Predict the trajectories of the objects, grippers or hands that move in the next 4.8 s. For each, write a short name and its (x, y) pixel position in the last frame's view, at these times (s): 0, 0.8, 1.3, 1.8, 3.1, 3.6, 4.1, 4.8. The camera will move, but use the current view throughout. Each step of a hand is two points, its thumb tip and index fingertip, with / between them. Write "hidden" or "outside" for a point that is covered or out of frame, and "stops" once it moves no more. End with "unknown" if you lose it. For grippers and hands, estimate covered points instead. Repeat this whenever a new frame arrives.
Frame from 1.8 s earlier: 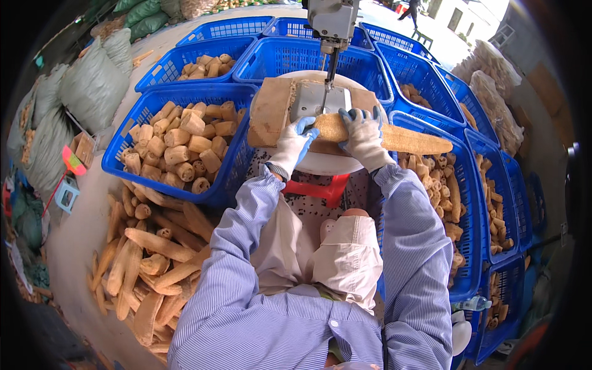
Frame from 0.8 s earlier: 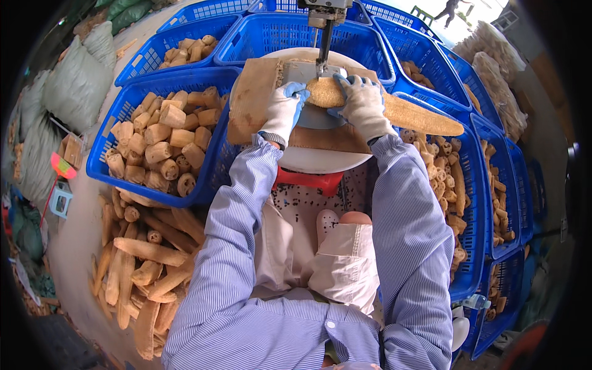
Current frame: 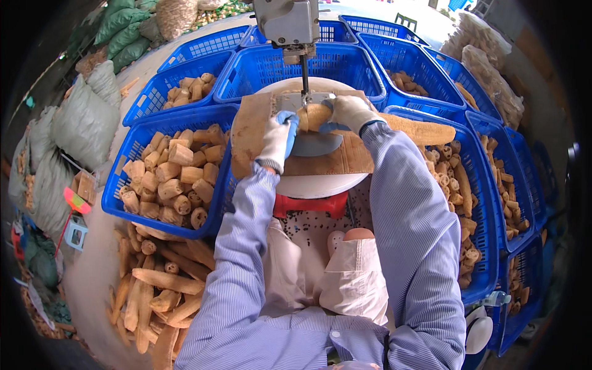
long dried loofah: (372, 122) (464, 219) (373, 151) (350, 128) (348, 114) (367, 115) (358, 149) (335, 129)
left hand: (299, 119)/(297, 118) (402, 198)/(399, 179) (309, 165)/(303, 139) (288, 139)/(276, 114) (277, 107)/(279, 105) (263, 96)/(262, 102) (300, 152)/(290, 131) (288, 136)/(285, 118)
right hand: (324, 134)/(328, 109) (419, 223)/(427, 183) (359, 170)/(357, 128) (335, 147)/(331, 112) (324, 129)/(334, 98) (325, 121)/(339, 104) (327, 173)/(316, 131) (336, 145)/(328, 113)

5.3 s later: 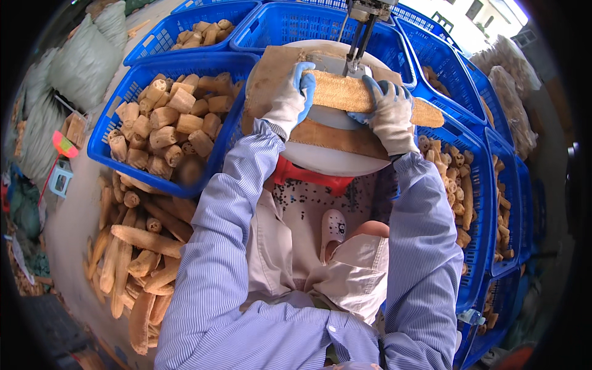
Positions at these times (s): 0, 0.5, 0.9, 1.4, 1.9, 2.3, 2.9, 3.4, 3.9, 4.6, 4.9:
long dried loofah: (372, 99) (367, 90) (388, 96) (375, 130) (354, 105) (356, 98) (351, 85) (373, 100) (341, 117) (323, 102) (307, 100)
left hand: (310, 78)/(311, 69) (306, 61)/(303, 65) (251, 48)/(256, 58) (336, 122)/(332, 98) (315, 99)/(313, 81) (311, 91)/(317, 76) (302, 62)/(299, 66) (202, 56)/(199, 67) (320, 112)/(316, 93) (294, 99)/(291, 83) (281, 98)/(278, 81)
right hand: (356, 114)/(365, 78) (354, 95)/(367, 76) (351, 100)/(364, 76) (349, 142)/(351, 98) (362, 124)/(361, 89) (360, 116)/(361, 82) (353, 99)/(366, 81) (363, 117)/(365, 78) (350, 140)/(363, 95) (348, 117)/(356, 98) (339, 117)/(348, 104)

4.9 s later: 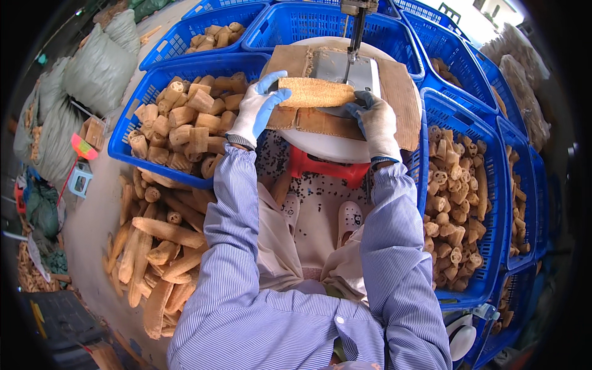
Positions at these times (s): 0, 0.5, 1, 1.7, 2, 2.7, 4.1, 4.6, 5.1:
long dried loofah: (316, 92) (310, 89) (311, 83) (312, 86) (315, 95) (310, 92) (309, 72) (311, 119) (363, 146)
left hand: (291, 91)/(287, 76) (289, 82)/(283, 69) (293, 73)/(286, 63) (286, 69)/(284, 67) (295, 92)/(282, 69) (302, 92)/(290, 73) (299, 70)/(288, 60) (278, 110)/(291, 104) (339, 144)/(368, 157)
right hand: (348, 107)/(357, 95) (347, 104)/(352, 95) (349, 97)/(351, 94) (355, 102)/(354, 92) (350, 113)/(351, 96) (346, 105)/(347, 102) (348, 82)/(348, 78) (389, 108)/(385, 110) (445, 229)/(450, 228)

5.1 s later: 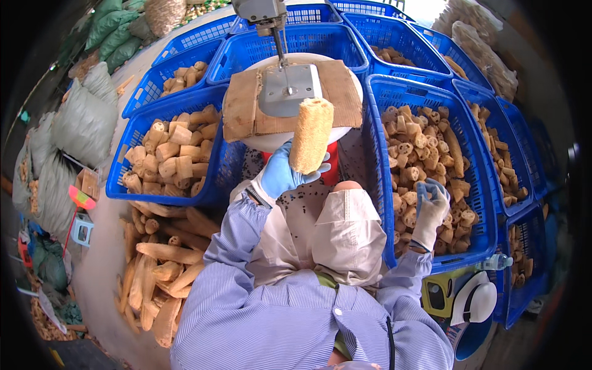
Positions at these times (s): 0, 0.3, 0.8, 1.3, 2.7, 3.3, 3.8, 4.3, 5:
long dried loofah: (312, 136) (341, 163) (341, 25) hidden hidden hidden hidden hidden hidden
long curved dried loofah: hidden hidden (192, 230) (202, 226) (285, 134) (342, 104) (349, 92) (349, 85) (433, 142)
left hand: (292, 140)/(319, 144) (308, 146)/(324, 149) (225, 202)/(221, 197) (221, 224)/(208, 232) (223, 153)/(213, 132) (282, 116)/(278, 107) (288, 102)/(283, 98) (282, 90)/(282, 89) (378, 164)/(381, 151)
right hand: (414, 187)/(419, 186) (354, 179)/(374, 132) (366, 57)/(379, 46) (351, 120)/(356, 105) (409, 114)/(406, 109) (314, 129)/(305, 91) (313, 113)/(307, 82) (312, 99)/(309, 76) (371, 152)/(369, 109)

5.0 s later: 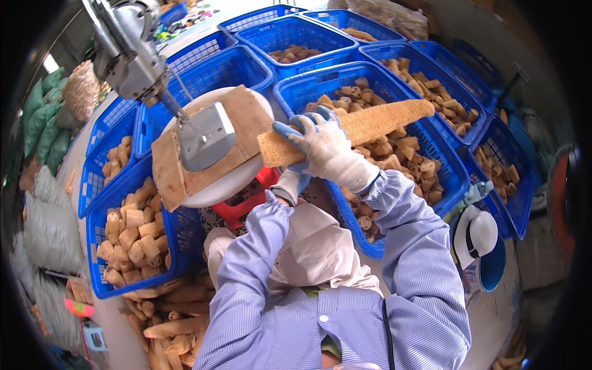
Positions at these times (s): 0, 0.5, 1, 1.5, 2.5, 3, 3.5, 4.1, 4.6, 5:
long curved dried loofah: (348, 128) (368, 149) (255, 135) (220, 139) (215, 128) (240, 113) (210, 152) (192, 157) (188, 149) (185, 147)
medium cylindrical loofah section: hidden hidden hidden hidden hidden (175, 151) (198, 217) (181, 215) (177, 205) (179, 200)
left hand: (314, 168)/(312, 154) (308, 165)/(301, 150) (198, 182)/(190, 167) (172, 181)/(159, 167) (156, 158)/(158, 156) (146, 157)/(147, 153) (180, 174)/(179, 165) (160, 181)/(161, 177) (156, 172)/(159, 170) (155, 170)/(157, 167)
right hand: (298, 164)/(276, 125) (329, 181)/(316, 139) (261, 146)/(244, 121) (232, 147)/(221, 124) (218, 139)/(219, 117) (218, 127)/(224, 111) (233, 147)/(224, 123) (223, 144)/(221, 123) (216, 136)/(222, 123) (215, 131)/(224, 118)

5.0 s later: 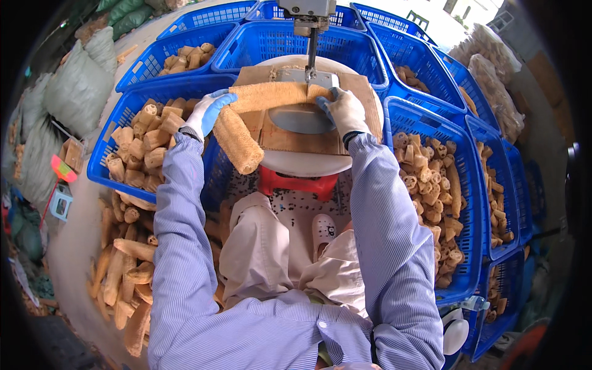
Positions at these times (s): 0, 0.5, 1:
long curved dried loofah: (278, 93) (186, 20) hidden
medium cylindrical loofah section: (237, 140) (212, 77) hidden
small loofah end piece: hidden (381, 108) (427, 147)
left hand: (234, 95)/(234, 93) (181, 44)/(162, 43) (201, 94)/(180, 88)
right hand: (318, 100)/(332, 93) (380, 117)/(383, 110) (427, 159)/(431, 154)

